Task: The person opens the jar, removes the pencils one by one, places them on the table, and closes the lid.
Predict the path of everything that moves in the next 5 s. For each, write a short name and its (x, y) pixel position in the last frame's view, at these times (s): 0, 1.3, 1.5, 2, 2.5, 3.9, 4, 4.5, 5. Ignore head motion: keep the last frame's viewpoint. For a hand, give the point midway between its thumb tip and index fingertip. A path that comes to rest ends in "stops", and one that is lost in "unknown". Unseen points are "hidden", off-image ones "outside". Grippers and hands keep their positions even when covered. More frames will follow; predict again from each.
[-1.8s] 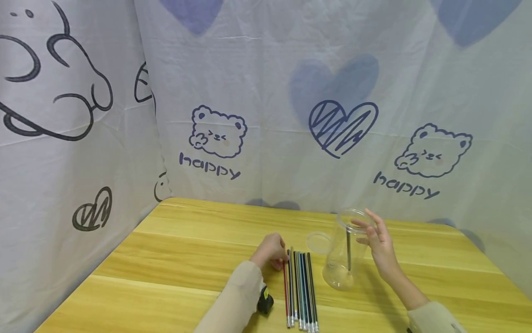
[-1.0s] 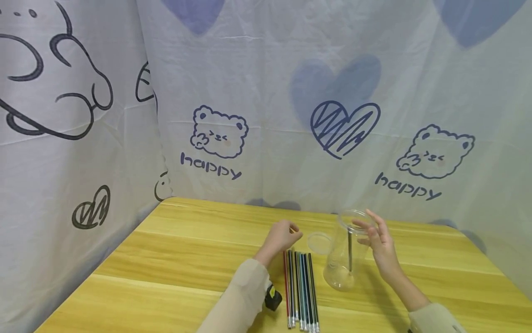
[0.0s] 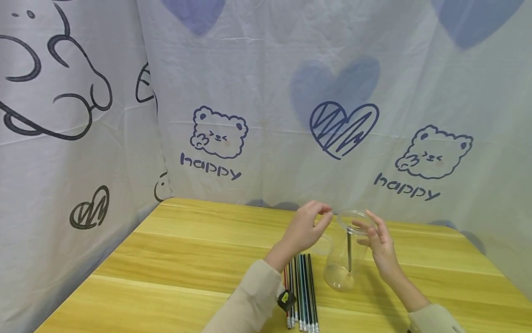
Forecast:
blue striped pencil: (349, 252) (349, 252) (350, 252) (350, 254) (349, 253) (347, 222) (346, 222) (337, 207) (330, 205)
left hand: (328, 210) (347, 224) (348, 225) (348, 224) (348, 224) (328, 194) (328, 193) (319, 182) (306, 176)

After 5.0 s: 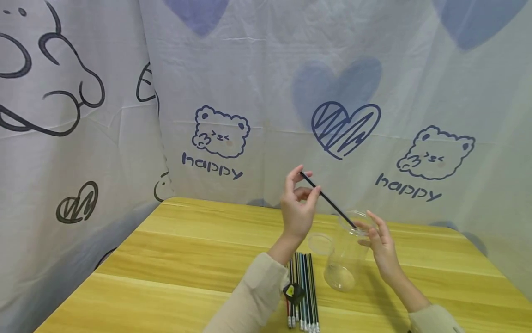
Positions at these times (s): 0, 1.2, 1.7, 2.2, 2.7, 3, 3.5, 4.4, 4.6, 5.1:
blue striped pencil: (332, 203) (302, 219) (290, 239) (280, 262) (281, 277) (281, 284) (284, 285) stops
left hand: (308, 175) (288, 183) (283, 200) (280, 225) (280, 244) (281, 250) (282, 250) (288, 240) (295, 238) (309, 236)

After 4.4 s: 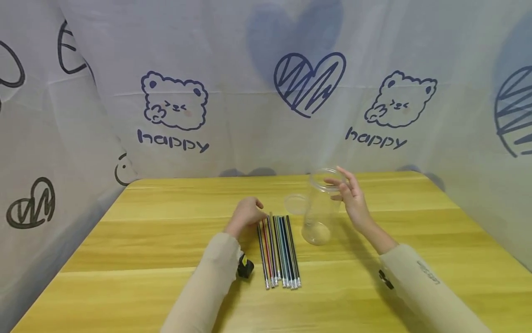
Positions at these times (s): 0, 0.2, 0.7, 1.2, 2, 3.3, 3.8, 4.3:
clear round jar lid: (296, 203) (296, 203) (296, 203) (296, 203) (293, 208) (289, 208) (288, 203) (284, 194)
left hand: (263, 210) (270, 207) (283, 204) (287, 209) (281, 210) (281, 210) (282, 206) (279, 198)

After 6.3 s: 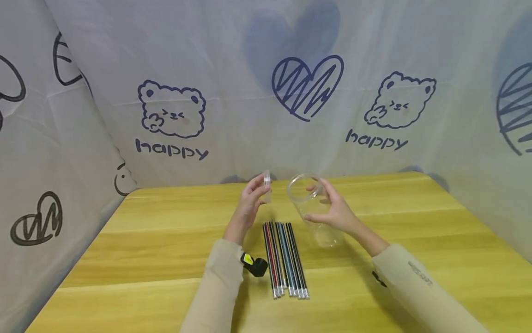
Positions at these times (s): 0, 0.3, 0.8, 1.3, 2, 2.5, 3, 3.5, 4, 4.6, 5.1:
clear round jar lid: (267, 187) (270, 184) (288, 185) (293, 186) (296, 186) stops
left hand: (266, 180) (269, 177) (289, 180) (295, 182) (297, 181) (298, 184) (297, 184) (297, 182) (296, 185) (295, 179) (302, 186)

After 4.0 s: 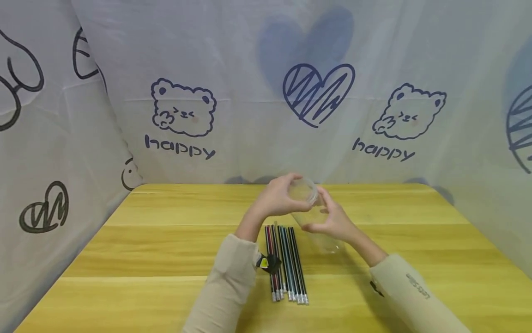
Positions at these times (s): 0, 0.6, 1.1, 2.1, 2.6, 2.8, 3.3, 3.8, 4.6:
clear round jar lid: (302, 192) (303, 192) (306, 193) (310, 197) (312, 197) (312, 197) (313, 196) (313, 196) hidden
left hand: (303, 189) (302, 183) (308, 190) (312, 193) (316, 197) (316, 192) (312, 202) (313, 193) unknown

